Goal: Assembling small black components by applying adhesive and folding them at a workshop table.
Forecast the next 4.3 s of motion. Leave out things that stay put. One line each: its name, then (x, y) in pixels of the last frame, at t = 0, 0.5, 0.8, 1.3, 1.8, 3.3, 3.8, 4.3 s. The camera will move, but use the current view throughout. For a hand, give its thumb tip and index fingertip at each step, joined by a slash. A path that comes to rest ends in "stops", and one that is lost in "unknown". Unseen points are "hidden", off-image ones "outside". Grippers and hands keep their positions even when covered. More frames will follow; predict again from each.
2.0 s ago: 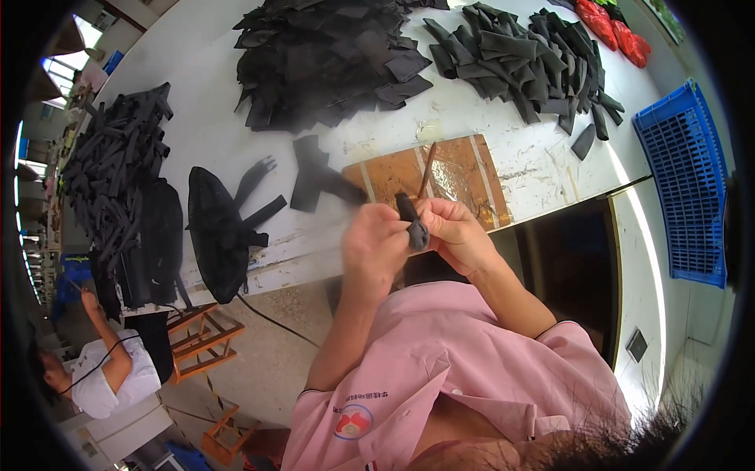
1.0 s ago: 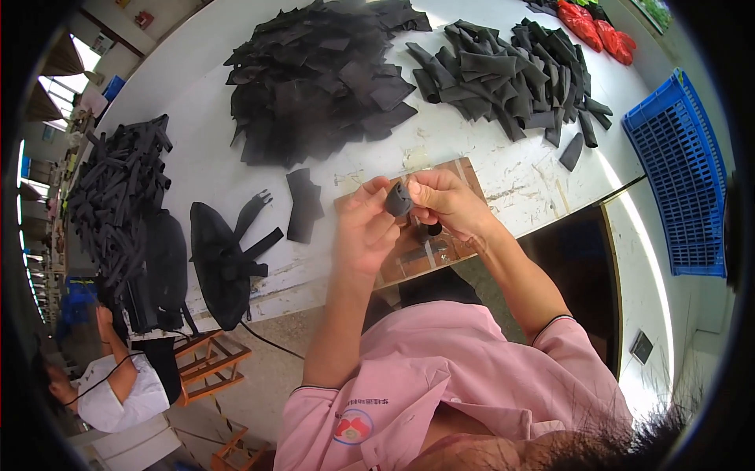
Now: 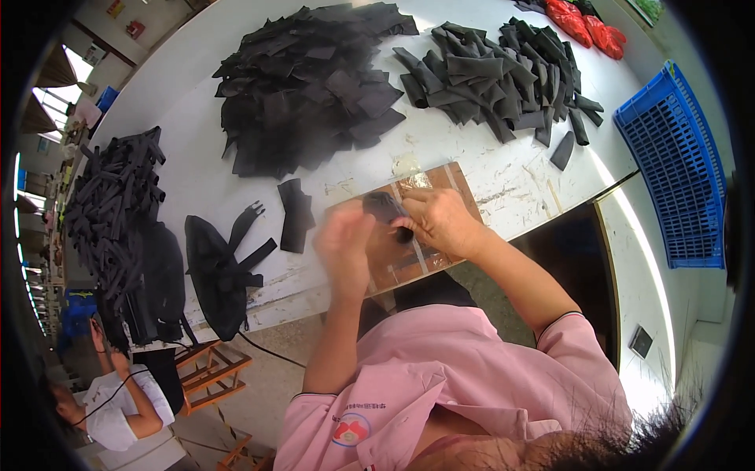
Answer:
black fabric sleeve: (382, 207) (403, 202) (404, 209) (403, 205) (407, 205) (377, 97) (385, 159) (375, 147)
black fabric sleeve: (403, 234) hidden hidden hidden hidden (447, 207) (487, 241) (467, 231)
left hand: (369, 217)/(366, 212) (416, 210)/(411, 203) (413, 207)/(411, 194) (390, 201)/(394, 194) (397, 203)/(394, 189) (263, 61)/(292, 43) (315, 106)/(321, 107) (309, 105)/(312, 109)
right hand: (394, 224)/(410, 211) (402, 223)/(406, 222) (402, 226)/(405, 223) (401, 223)/(409, 222) (400, 223)/(410, 221) (457, 204)/(419, 149) (524, 185)/(452, 196) (483, 230)/(461, 217)

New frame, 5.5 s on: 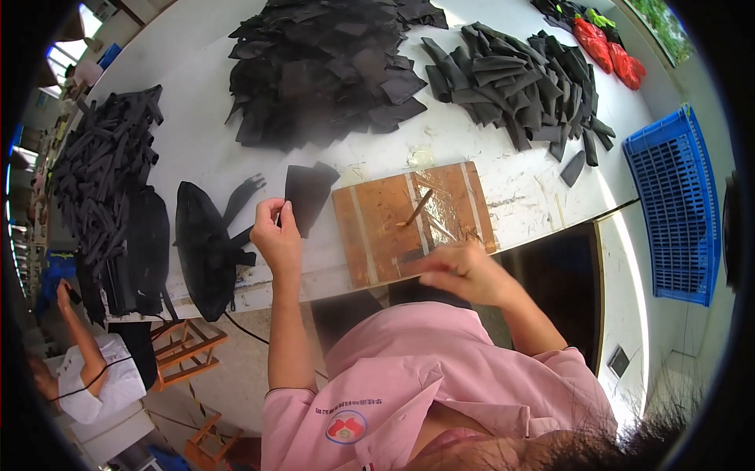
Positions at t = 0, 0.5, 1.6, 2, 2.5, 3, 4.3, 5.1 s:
black fabric sleeve: (304, 200) (386, 238) (367, 223) (387, 251) (426, 236) (418, 197) (404, 198) (405, 200)
left hand: (288, 208)/(283, 207) (351, 235)/(343, 231) (372, 257)/(363, 241) (378, 266)/(372, 239) (411, 245)/(415, 240) (393, 186)/(413, 166) (418, 196)/(418, 183) (397, 198)/(403, 184)
right hand: (432, 271)/(428, 258) (387, 244)/(393, 237) (388, 249)/(388, 253) (395, 243)/(397, 253) (430, 242)/(436, 246) (431, 171)/(431, 198) (417, 220)/(432, 213) (406, 223)/(427, 217)

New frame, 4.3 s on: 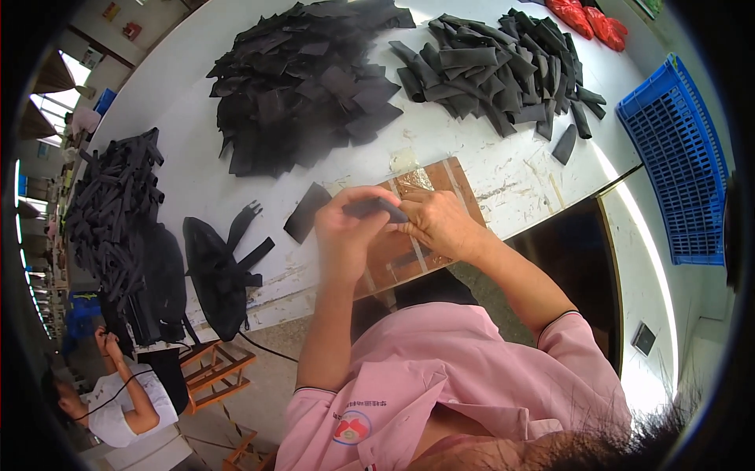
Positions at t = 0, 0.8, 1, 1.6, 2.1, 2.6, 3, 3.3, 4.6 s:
black fabric sleeve: (375, 210) (376, 211) (379, 205) (493, 21) hidden hidden hidden hidden hidden
black fabric sleeve: (307, 213) (307, 213) (307, 213) (309, 205) (342, 232) (376, 285) (394, 292) (395, 295) hidden
left hand: (382, 208)/(381, 194) (357, 213)/(365, 198) (388, 204)/(388, 190) (305, 207)/(291, 197) (323, 241)/(330, 235) (349, 269)/(357, 262) (355, 285)/(364, 278) (366, 296)/(369, 289) (350, 271)/(340, 254)
right hand: (397, 228)/(412, 219) (386, 233)/(409, 223) (388, 233)/(409, 220) (459, 66)/(451, 95) (388, 287)/(379, 275) (382, 287)/(380, 274) (390, 278)/(393, 280) (390, 284)/(392, 284) (371, 267)/(374, 270)

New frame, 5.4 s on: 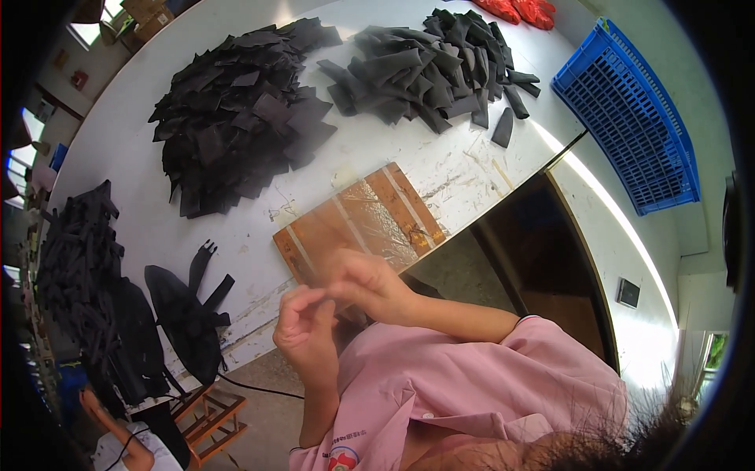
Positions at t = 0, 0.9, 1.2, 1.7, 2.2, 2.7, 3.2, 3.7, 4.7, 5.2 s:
black fabric sleeve: hidden (326, 221) (307, 210) (324, 219) (328, 210) (342, 220) (338, 224) (332, 224) outside hidden
left hand: (327, 298)/(315, 290) (304, 217)/(308, 202) (290, 213)/(295, 201) (319, 238)/(311, 222) (341, 222)/(334, 209) (348, 223)/(343, 219) (325, 226)/(326, 208) (306, 226)/(305, 214) (296, 183)/(291, 177) (285, 149)/(286, 145)
right hand: (328, 289)/(338, 288) (330, 200)/(342, 223) (312, 201)/(331, 221) (337, 219)/(341, 207) (341, 239)/(353, 227) (341, 236)/(345, 231) (340, 238)/(352, 230) (337, 242)/(351, 229) (380, 48)/(367, 73) (393, 182)/(395, 178)

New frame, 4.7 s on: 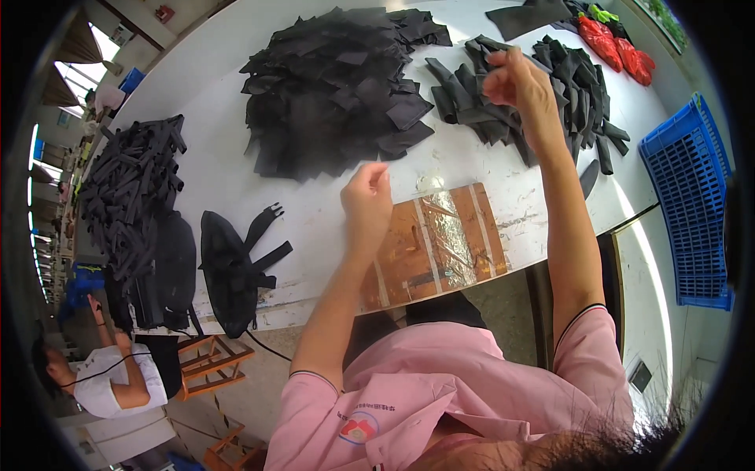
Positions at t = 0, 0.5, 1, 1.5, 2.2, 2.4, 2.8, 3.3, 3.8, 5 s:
bunch of flat black fabric pieces: hidden (382, 117) (367, 216) (356, 241) stops
black fabric sleeve: hidden hidden hidden (329, 200) (400, 271) (402, 282) (391, 270) (384, 271) (399, 290) (420, 236)
left hand: (384, 178)/(380, 171) (375, 138)/(377, 134) (346, 251)/(354, 227) (330, 191)/(324, 192) (380, 296)/(380, 299) (389, 279)/(385, 282) (390, 286)/(387, 283) (368, 276)/(361, 261) (391, 302)/(388, 270) (404, 235)/(403, 211)
right hand: (504, 78)/(484, 96) (473, 202)/(475, 199) (478, 197)/(479, 196) (439, 275)/(438, 271) (391, 278)/(404, 274) (400, 283)/(410, 275) (400, 287)/(398, 274) (395, 280)/(399, 288) (404, 273)/(404, 287) (426, 231)/(425, 223)

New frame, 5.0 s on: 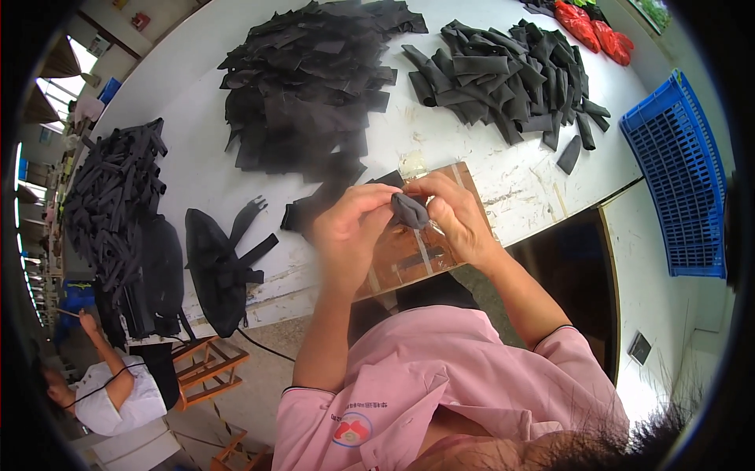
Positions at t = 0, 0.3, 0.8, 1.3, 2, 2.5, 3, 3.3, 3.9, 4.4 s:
black fabric sleeve: (408, 211) (400, 205) (384, 210) (392, 209) hidden hidden hidden hidden hidden hidden
black fabric sleeve: hidden hidden hidden hidden (345, 167) (327, 185) (391, 256) (392, 260) (385, 255) (384, 251)
left hand: (392, 210)/(389, 187) (386, 204)/(384, 195) (404, 208)/(402, 194) (369, 209)/(372, 193) (335, 168)/(325, 158) (311, 179)/(307, 174) (364, 257)/(359, 255) (383, 257)/(378, 258) (376, 261)/(375, 262) (375, 263)/(371, 248)
right hand: (414, 205)/(412, 199) (397, 231)/(406, 197) (406, 224)/(422, 218) (402, 228)/(422, 221) (463, 108)/(444, 124) (396, 272)/(405, 262) (388, 263)/(399, 253) (393, 279)/(404, 257) (394, 267)/(395, 258) (395, 258)/(396, 265)

